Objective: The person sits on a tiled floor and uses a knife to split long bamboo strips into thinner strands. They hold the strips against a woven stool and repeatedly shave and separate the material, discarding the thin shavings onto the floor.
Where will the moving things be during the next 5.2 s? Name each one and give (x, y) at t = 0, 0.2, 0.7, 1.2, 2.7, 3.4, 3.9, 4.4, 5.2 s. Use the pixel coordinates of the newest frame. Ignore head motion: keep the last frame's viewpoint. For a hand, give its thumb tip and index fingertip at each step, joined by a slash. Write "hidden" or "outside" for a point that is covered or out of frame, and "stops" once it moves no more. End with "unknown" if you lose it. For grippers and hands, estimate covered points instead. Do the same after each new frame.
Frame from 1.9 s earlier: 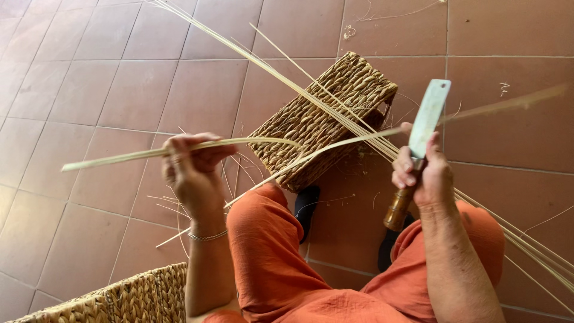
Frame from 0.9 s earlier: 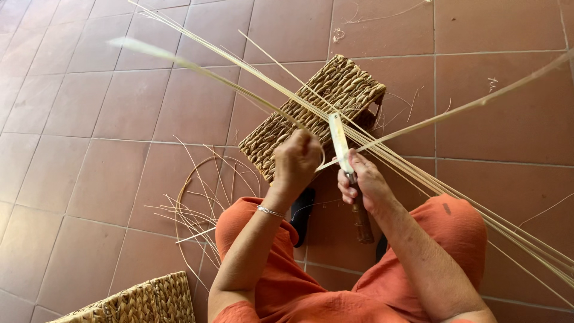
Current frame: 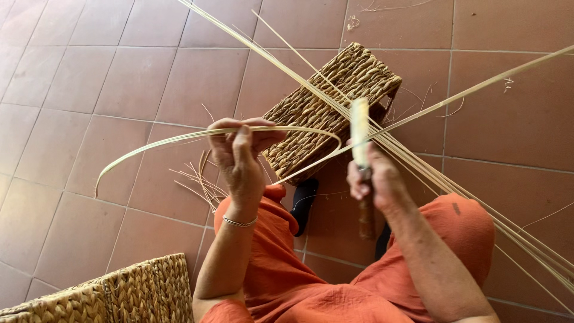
wooden-handled knife: (363, 168) (337, 180) (357, 166) (367, 173) (360, 183) (379, 176) (368, 183) (350, 188) (350, 187)
long pale bamboo strip: (339, 151) (341, 153) (364, 139) (371, 150) (374, 155) (380, 151) (380, 158) (371, 161) (372, 158)
left hand: (242, 126)/(239, 120) (263, 114)/(260, 106) (321, 144)/(318, 136) (329, 160)/(329, 160) (332, 171)/(331, 173) (322, 166)/(323, 168) (323, 172)/(324, 172) (331, 173)/(331, 175) (334, 170)/(334, 174)
right hand: (373, 138)/(345, 141) (338, 146)/(314, 153) (358, 137)/(335, 143) (382, 149)/(339, 158) (375, 160)/(332, 163) (396, 151)/(346, 152) (381, 160)/(335, 163) (363, 166)/(327, 164) (365, 165)/(330, 167)

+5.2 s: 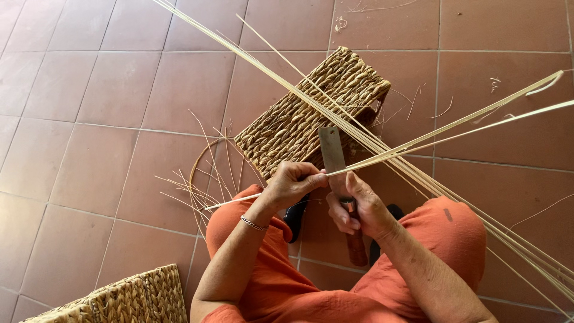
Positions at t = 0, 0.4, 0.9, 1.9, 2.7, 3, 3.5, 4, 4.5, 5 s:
wooden-handled knife: (343, 195) (370, 179) (342, 197) (366, 177) (347, 185) (350, 183) (335, 185) (327, 200) (330, 231) (319, 213)
long pale bamboo strip: (363, 164) (372, 152) (365, 162) (373, 143) (367, 146) (369, 146) (365, 143) (372, 140) (335, 92) (292, 130)
left hand: (326, 177)/(326, 180) (312, 177)/(314, 177) (319, 181)/(321, 180) (303, 168)/(305, 172) (303, 167)/(304, 173) (299, 168)/(302, 174) (301, 154)/(292, 138) (363, 150)/(366, 144) (315, 110)/(318, 106) (237, 172)/(238, 170)
right hand: (356, 173)/(321, 174) (390, 154)/(342, 152) (357, 170)/(317, 174) (377, 150)/(335, 149) (355, 155)/(321, 157) (362, 154)/(319, 159) (337, 157)/(311, 166) (318, 171)/(316, 195) (300, 208)/(293, 207) (306, 208)/(306, 211)

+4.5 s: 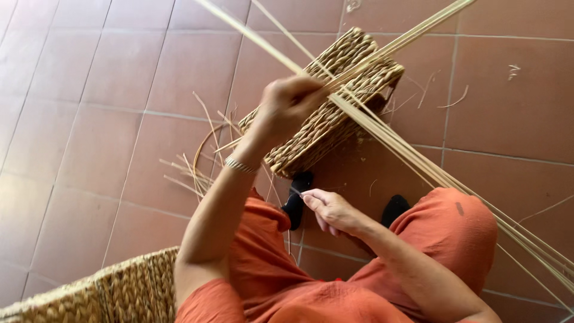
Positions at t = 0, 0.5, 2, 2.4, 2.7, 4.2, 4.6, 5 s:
wooden-handled knife: (334, 220) (324, 202) (324, 207) (333, 191) (332, 182) (313, 218) (325, 205) (330, 196)
long pale bamboo strip: (345, 76) (298, 117) (308, 167) (299, 172) (302, 158) (307, 173) (295, 186) (302, 177)
left hand: (324, 95)/(327, 91) (241, 158)/(242, 156) (242, 228)/(248, 225) (218, 242)/(225, 241) (213, 229)/(220, 221) (281, 204)/(284, 197) (265, 219)/(269, 218) (243, 235)/(247, 235)
right hand: (304, 196)/(297, 195) (310, 196)/(311, 199) (305, 184)/(301, 181) (319, 167)/(314, 163) (317, 156)/(314, 154) (296, 196)/(289, 190) (308, 182)/(304, 188) (316, 172)/(311, 177)

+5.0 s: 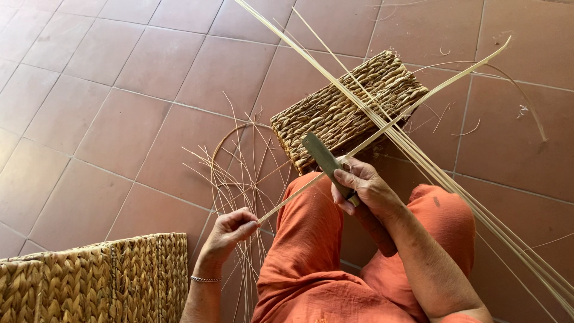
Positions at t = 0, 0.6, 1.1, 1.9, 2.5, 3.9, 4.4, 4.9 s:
wooden-handled knife: (350, 194) (366, 180) (330, 219) (332, 210) (341, 203) (360, 194) (372, 184) (350, 200)
long pale bamboo strip: (323, 175) (312, 163) (296, 197) (296, 191) (304, 195) (315, 184) (313, 172) (337, 165)
left hand: (257, 224)/(260, 225) (247, 218)/(251, 220) (280, 209)/(286, 208) (285, 205)/(289, 202) (282, 212)/(287, 215) (269, 219)/(272, 218) (251, 211)/(254, 210) (321, 181)/(324, 174)
right hand: (340, 169)/(333, 174) (357, 156)/(343, 144) (312, 198)/(296, 189) (316, 189)/(306, 181) (327, 179)/(325, 180) (349, 170)/(345, 169) (367, 157)/(362, 154) (341, 173)/(339, 171)

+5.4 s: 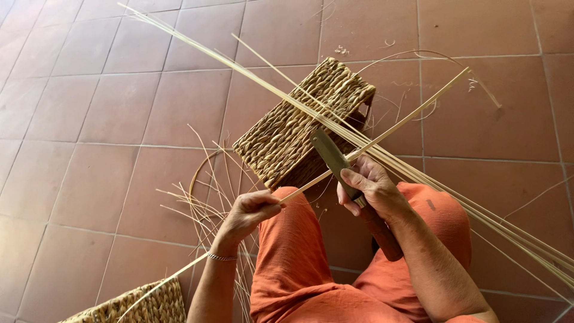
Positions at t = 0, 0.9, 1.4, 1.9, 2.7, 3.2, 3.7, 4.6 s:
wooden-handled knife: (356, 195) (349, 204) (369, 193) (365, 198) (396, 179) (345, 218) (360, 204) (373, 194)
long pale bamboo strip: (296, 193) (302, 196) (296, 202) (293, 181) (312, 191) (336, 175) (325, 183) (301, 191)
left hand: (279, 208)/(283, 203) (296, 208)/(301, 198) (284, 212)/(290, 204) (288, 190)/(295, 185) (291, 209)/(293, 211) (311, 195)/(315, 190) (288, 207)/(289, 207) (256, 214)/(259, 215)
right hand: (345, 171)/(337, 169) (337, 179)/(332, 178) (362, 166)/(357, 167) (359, 171)/(353, 145) (390, 149)/(382, 139) (329, 189)/(325, 189) (348, 177)/(339, 180) (365, 165)/(359, 171)

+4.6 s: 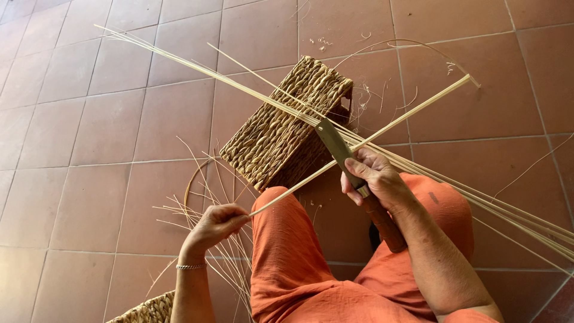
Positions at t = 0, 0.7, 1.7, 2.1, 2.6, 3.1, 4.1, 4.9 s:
wooden-handled knife: (361, 186) (344, 203) (398, 162) (360, 186) (375, 180) (384, 164) (324, 208) (321, 219)
long pale bamboo strip: (291, 190) (310, 184) (281, 185) (289, 184) (287, 183) (257, 171) (311, 150) (309, 179)
left hand: (250, 218)/(253, 219) (306, 191)/(308, 186) (259, 204)/(263, 202) (277, 190)/(280, 185) (271, 184)/(279, 172) (269, 174)/(271, 166) (281, 208)/(286, 205) (258, 240)/(265, 240)
right hand: (350, 158)/(345, 165) (328, 178)/(319, 182) (396, 129)/(379, 128) (352, 158)/(339, 138) (366, 151)/(346, 138) (387, 133)/(379, 111) (305, 185)/(299, 177) (303, 194)/(299, 196)

